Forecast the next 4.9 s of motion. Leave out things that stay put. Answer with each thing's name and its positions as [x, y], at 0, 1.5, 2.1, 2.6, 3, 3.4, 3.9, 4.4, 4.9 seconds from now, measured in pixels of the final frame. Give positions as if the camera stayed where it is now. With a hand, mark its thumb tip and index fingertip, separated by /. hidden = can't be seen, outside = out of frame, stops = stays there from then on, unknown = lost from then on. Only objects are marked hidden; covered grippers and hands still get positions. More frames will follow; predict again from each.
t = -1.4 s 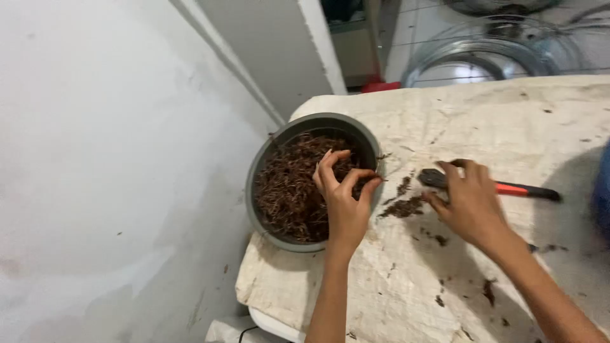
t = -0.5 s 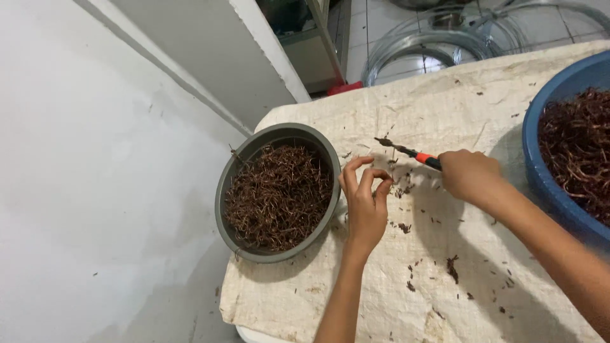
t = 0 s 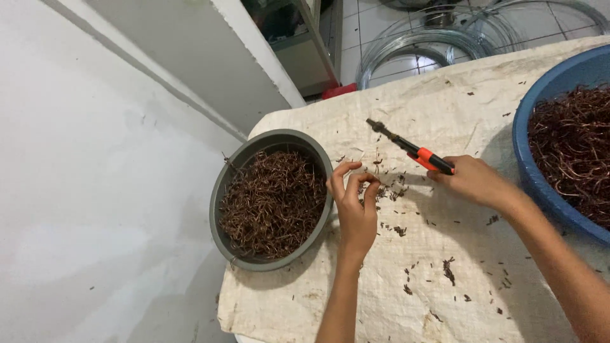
orange and black wire cutters: [414, 151] [425, 170] [427, 174] [416, 170] [411, 175] stops
short copper wire piece: [379, 176] [383, 171] [381, 174] [369, 175] [398, 175] hidden hidden hidden hidden
left hand: [374, 180]/[375, 181] [382, 177]/[382, 181] [382, 180]/[377, 182] [372, 183]/[369, 185] [402, 185]/[392, 181] [479, 187]/[477, 164] [421, 190]/[405, 160] [284, 207]/[285, 199] [281, 199]/[280, 196]
right hand: [430, 175]/[443, 181] [450, 193]/[455, 155] [453, 188]/[465, 187] [411, 194]/[457, 161] [401, 181]/[401, 174] [490, 173]/[502, 166] [474, 173]/[493, 161] [318, 197]/[313, 187] [300, 191]/[297, 184]

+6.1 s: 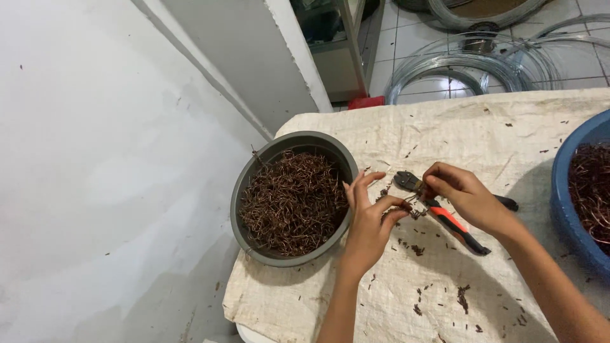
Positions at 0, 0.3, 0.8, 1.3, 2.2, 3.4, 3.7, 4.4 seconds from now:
orange and black wire cutters: [434, 197] [434, 197] [437, 196] [439, 191] [435, 187] [447, 189] [454, 184] [447, 198]
short copper wire piece: [413, 198] [407, 204] [404, 199] [403, 201] [407, 197] [396, 191] [390, 172] [405, 182]
left hand: [404, 210]/[405, 207] [404, 211]/[403, 210] [401, 211]/[399, 210] [399, 210]/[396, 207] [396, 205]/[397, 206] [385, 206]/[388, 204] [378, 186]/[385, 190] [401, 191]/[403, 196]
right hand: [426, 179]/[423, 190] [427, 178]/[426, 179] [448, 241]/[486, 185] [463, 199]/[480, 183] [438, 208]/[470, 189] [453, 209]/[473, 190] [458, 212]/[475, 182] [451, 216]/[466, 201]

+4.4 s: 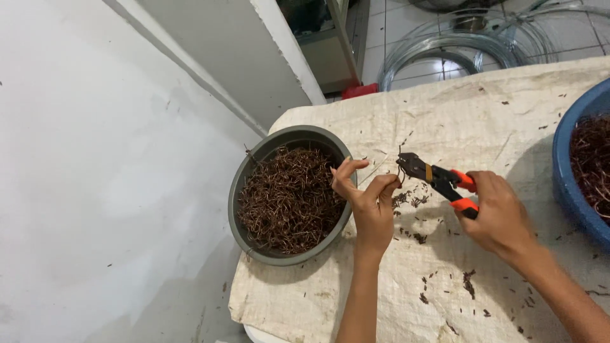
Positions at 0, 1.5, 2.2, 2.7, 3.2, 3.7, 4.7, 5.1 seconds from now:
left hand: [397, 179]/[399, 184] [418, 183]/[421, 188] [575, 219]/[574, 175] [440, 202]/[439, 178] [311, 207]/[295, 191] [303, 208]/[300, 203] [314, 207]/[309, 201] [344, 200]/[340, 198]
right hand: [450, 200]/[465, 184] [437, 200]/[461, 163] outside [444, 192]/[440, 170] [347, 217]/[339, 197] [335, 214]/[333, 202] [329, 198]/[328, 191] [349, 199]/[339, 186]

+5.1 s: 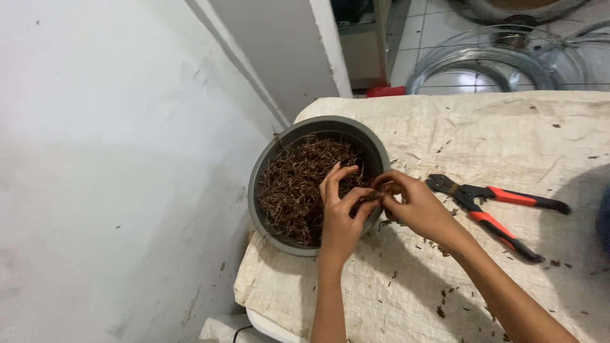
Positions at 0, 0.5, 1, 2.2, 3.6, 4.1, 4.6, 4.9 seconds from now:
orange and black wire cutters: [473, 197] [473, 197] [473, 197] [473, 197] [492, 175] [498, 183] [498, 193] [492, 191]
twisted copper wire piece: [381, 194] [473, 184] [455, 183] [459, 184] [453, 186] [444, 182] [449, 182] [450, 182]
left hand: [378, 198]/[373, 194] [468, 194]/[464, 193] [454, 189]/[452, 200] [458, 201]/[453, 202] [448, 198]/[449, 193] [438, 195]/[445, 192] [442, 193]/[450, 196] [443, 192]/[451, 195]
right hand: [380, 198]/[370, 182] [486, 169]/[480, 163] [457, 188]/[455, 181] [461, 184]/[462, 179] [497, 195]/[513, 191] [511, 207]/[516, 200] [509, 205]/[531, 221] [489, 204]/[519, 223]

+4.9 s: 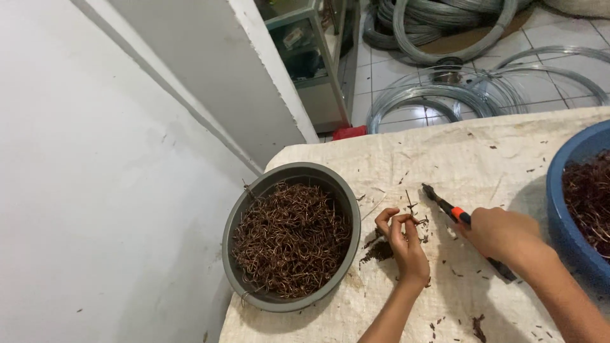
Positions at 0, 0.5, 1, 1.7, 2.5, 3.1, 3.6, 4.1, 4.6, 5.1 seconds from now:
orange and black wire cutters: [452, 212] [451, 211] [451, 216] [464, 208] [472, 184] [457, 191] [458, 188] [458, 190] [451, 187] [450, 187]
twisted copper wire piece: [411, 209] [427, 221] [428, 212] [423, 212] [418, 161] [422, 162] [420, 164] [425, 168] [420, 168] [418, 167]
left hand: [406, 219]/[415, 221] [425, 223]/[431, 219] [414, 220]/[421, 208] [412, 220]/[419, 223] [406, 168]/[413, 174] [412, 167]/[416, 176] [408, 168]/[412, 180] [418, 170]/[421, 186] [412, 173]/[418, 184] [411, 170]/[417, 182]
right hand: [451, 225]/[483, 239] [451, 229]/[482, 240] [459, 243]/[479, 244] [479, 244]/[481, 249] [469, 208]/[488, 176] [458, 211]/[478, 182] [458, 207]/[481, 177] [459, 212]/[478, 181] [457, 213]/[467, 177] [451, 212]/[475, 173]

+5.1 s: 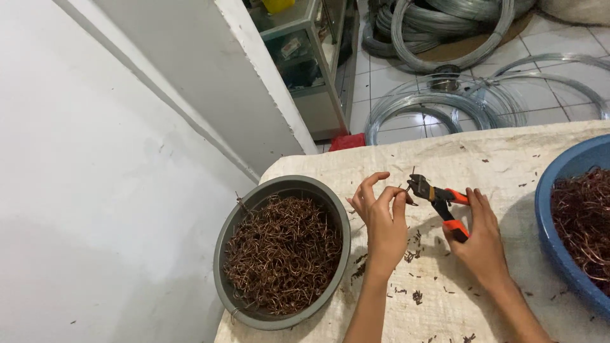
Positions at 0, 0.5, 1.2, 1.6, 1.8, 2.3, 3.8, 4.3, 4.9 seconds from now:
orange and black wire cutters: [444, 203] [444, 205] [438, 208] [430, 209] [428, 207] [432, 217] [427, 220] stops
twisted copper wire piece: [409, 186] [407, 187] [400, 187] [388, 190] [384, 186] [375, 186] hidden hidden hidden
left hand: [402, 190]/[409, 201] [401, 191]/[409, 204] [392, 194]/[394, 199] [382, 195]/[384, 199] [379, 193]/[379, 197] [370, 193]/[373, 197] [340, 232]/[340, 234] [276, 256]/[273, 240] [273, 239]/[271, 239]
right hand: [445, 228]/[470, 189] [445, 223]/[462, 202] [452, 230]/[459, 218] [444, 232]/[457, 225] [446, 233]/[456, 226] [435, 237]/[475, 219] [434, 221]/[430, 188] [303, 249]/[305, 242] [297, 250]/[293, 234]

